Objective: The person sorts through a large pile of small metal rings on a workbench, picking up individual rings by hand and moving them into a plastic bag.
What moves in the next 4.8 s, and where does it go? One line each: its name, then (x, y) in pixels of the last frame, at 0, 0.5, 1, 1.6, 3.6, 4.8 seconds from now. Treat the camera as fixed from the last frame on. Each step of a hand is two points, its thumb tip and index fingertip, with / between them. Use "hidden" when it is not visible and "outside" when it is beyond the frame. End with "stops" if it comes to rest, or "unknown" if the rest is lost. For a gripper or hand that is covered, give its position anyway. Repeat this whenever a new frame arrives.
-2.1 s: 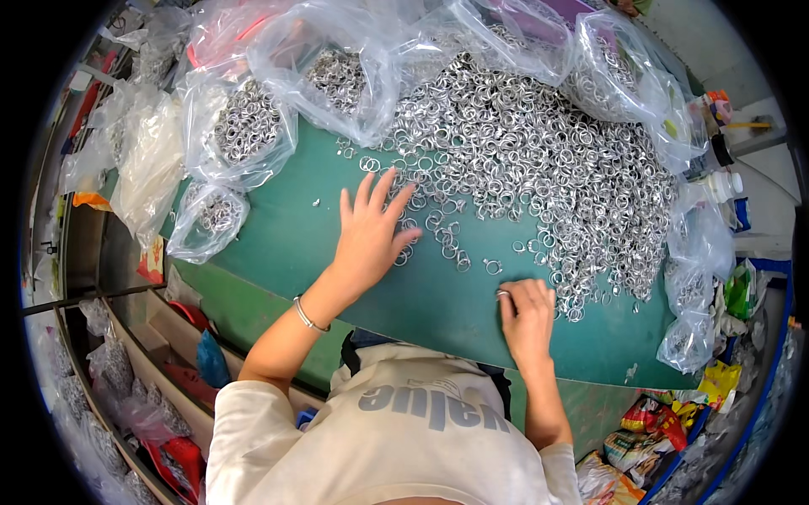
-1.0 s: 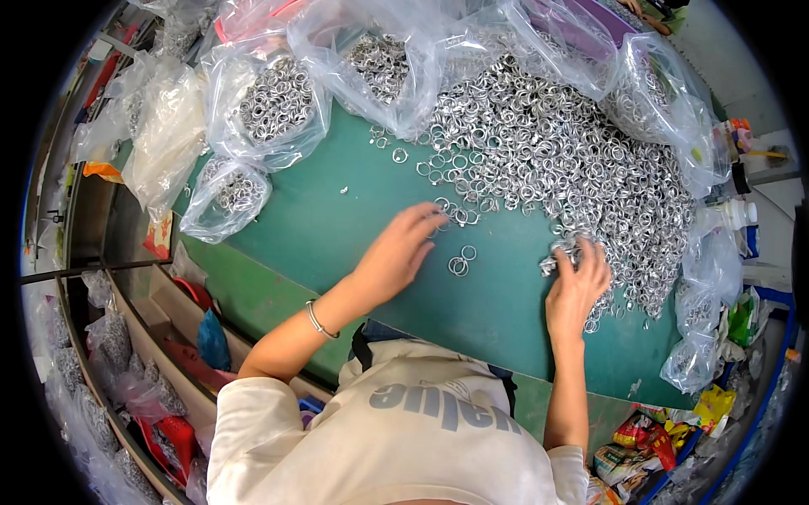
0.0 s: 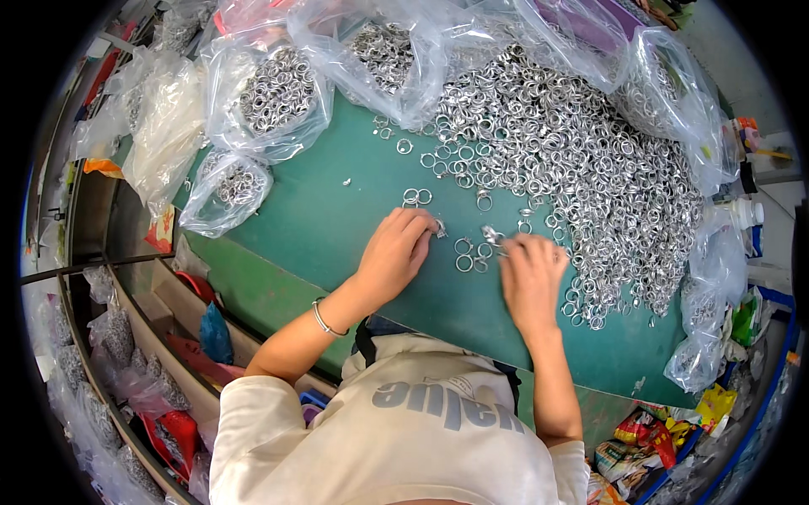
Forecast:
pair of silver rings: hidden hidden hidden (431, 246) (315, 199) (314, 199)
left hand: (424, 235)/(435, 217) (404, 237)/(409, 219) (407, 213)/(415, 197) (428, 257)/(434, 240) (328, 213)/(330, 198) (433, 224)/(451, 195)
right hand: (504, 260)/(508, 237) (487, 240)/(492, 217) (473, 210)/(480, 194) (526, 249)/(535, 235) (451, 231)/(451, 215) (472, 277)/(473, 246)

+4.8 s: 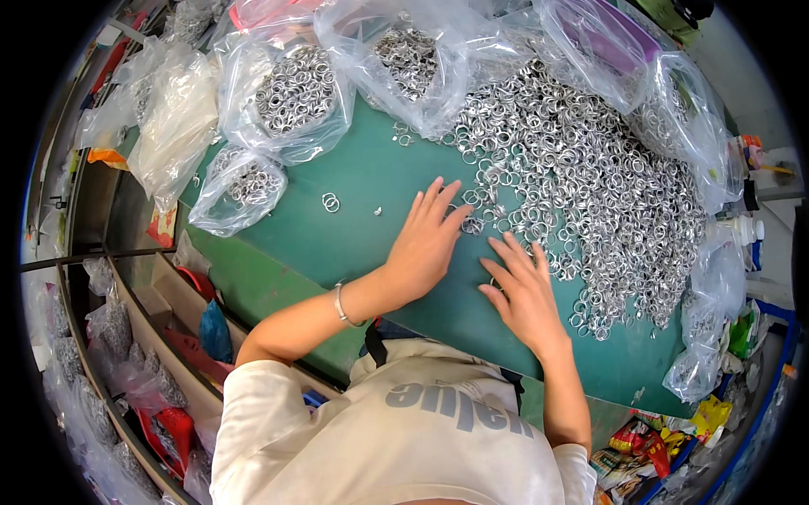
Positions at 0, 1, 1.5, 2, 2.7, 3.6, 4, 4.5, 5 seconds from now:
small bunch of silver rings: hidden hidden hidden hidden (466, 194) (452, 255) (461, 273) (476, 288) (454, 199)
left hand: (448, 233)/(468, 205) (462, 224)/(476, 208) (462, 229)/(478, 213) (461, 215)/(474, 197) (457, 202)/(461, 190) (450, 271)/(455, 250) (458, 286)/(475, 271) (468, 295)/(480, 280) (453, 202)/(462, 196)
right hand: (484, 286)/(486, 256) (563, 261)/(576, 245) (534, 246)/(540, 242) (523, 235)/(530, 229) (501, 262)/(500, 256) (469, 259)/(470, 252) (475, 279)/(476, 271) (478, 303)/(481, 295) (557, 272)/(564, 261)

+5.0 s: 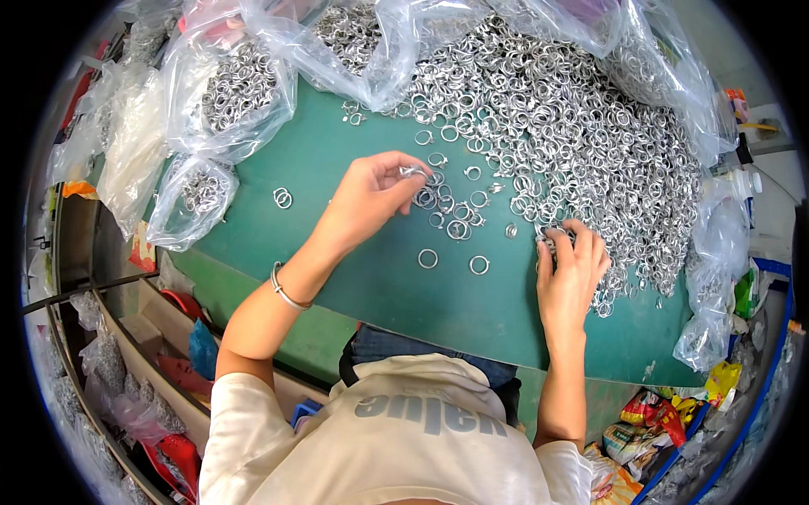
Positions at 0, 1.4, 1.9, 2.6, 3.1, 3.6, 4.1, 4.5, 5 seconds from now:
small bunch of silver rings: (412, 173) (440, 246) (405, 255) (312, 244) (286, 240) stops
silver ring: (479, 265) (479, 265) (455, 262) hidden hidden hidden hidden hidden hidden
left hand: (416, 180)/(426, 172) (439, 258)/(438, 245) (410, 270)/(409, 256) (334, 258)/(336, 236) (306, 199)/(302, 175) (391, 237)/(399, 190) (439, 251)/(466, 235) (437, 147)/(446, 132) (440, 160)/(444, 150)
right hand: (546, 246)/(553, 233) (522, 241)/(518, 233) (453, 277)/(458, 269) (363, 223)/(352, 197) (429, 173)/(444, 133) (444, 213)/(457, 165) (510, 202)/(510, 179) (521, 175)/(525, 159) (480, 156)/(480, 148)

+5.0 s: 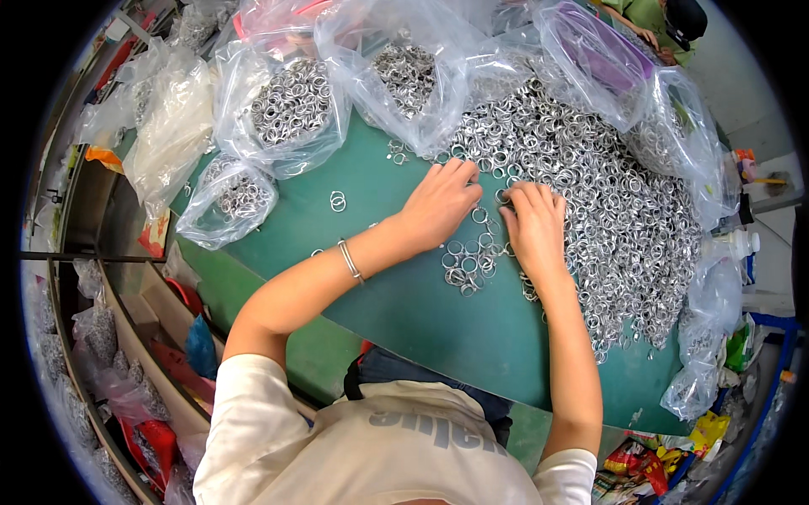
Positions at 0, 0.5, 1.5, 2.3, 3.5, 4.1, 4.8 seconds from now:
pair of ornamented silver rings: hidden hidden hidden hidden hidden (551, 280) (536, 340)
left hand: (470, 207)/(475, 199) (471, 181)/(478, 166) (366, 277)/(383, 259) (493, 244)/(521, 229) (472, 280)/(492, 265) (511, 251)/(523, 243) (499, 317)/(520, 293)
right hand: (506, 208)/(507, 202) (492, 252)/(496, 248) (550, 282)/(559, 264) (537, 259)/(562, 230) (536, 268)/(541, 255) (552, 279)/(552, 268) (537, 336)/(539, 330)

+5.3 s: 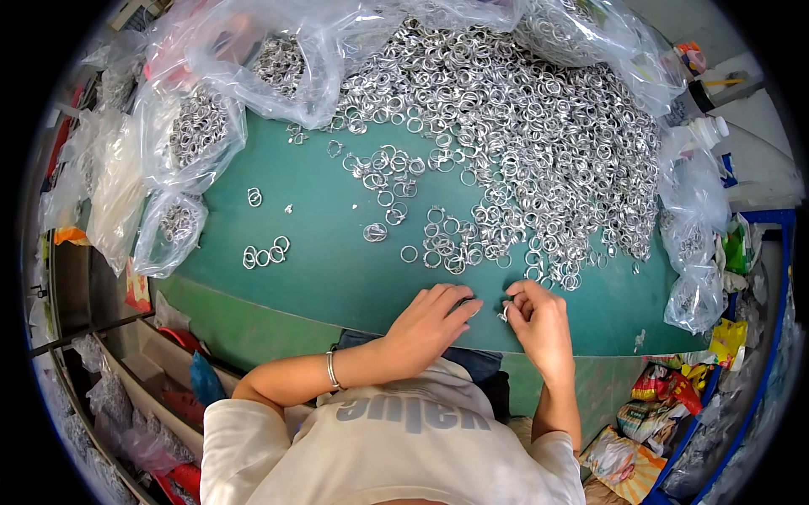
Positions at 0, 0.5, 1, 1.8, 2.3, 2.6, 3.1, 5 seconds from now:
pair of ornamented silver rings: (506, 309) hidden hidden (478, 305) stops
left hand: (464, 332)/(481, 303) (410, 269)/(415, 247) (378, 274)/(381, 247) (308, 254)/(302, 231) (361, 202)/(363, 185) (353, 197)/(354, 180) (382, 222)/(382, 202) (473, 232)/(498, 206)
right hand: (507, 307)/(512, 297) (457, 266)/(461, 256) (422, 269)/(426, 264) (398, 200)/(393, 166) (472, 182)/(474, 178) (412, 201)/(409, 187) (419, 214)/(420, 197) (543, 284)/(560, 261)

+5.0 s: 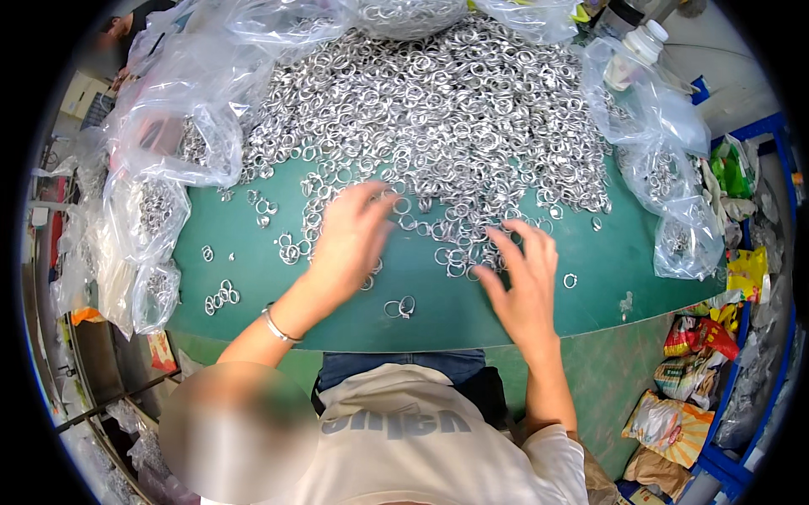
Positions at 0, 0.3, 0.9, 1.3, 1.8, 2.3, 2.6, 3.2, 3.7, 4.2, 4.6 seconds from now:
silver ring: hidden hidden (390, 246) (386, 256) (374, 268) (361, 305) (319, 302) (301, 303) (297, 307) stops
left hand: (390, 236)/(403, 204) (376, 223)/(387, 213) (385, 243)/(394, 237) (386, 256)/(399, 244) (378, 274)/(393, 251) (358, 300)/(369, 298) (314, 306)/(328, 290) (298, 312)/(301, 295) (312, 262)/(306, 237) (298, 253)/(297, 246) (298, 267)/(294, 247)
right hand: (480, 270)/(489, 240) (495, 243)/(507, 224) (489, 236)/(488, 217) (447, 236)/(448, 217) (432, 232)/(434, 214) (411, 319)/(404, 292) (409, 304)/(406, 277) (355, 286)/(337, 254) (346, 260)/(331, 234) (381, 219)/(371, 204) (357, 235)/(354, 223)

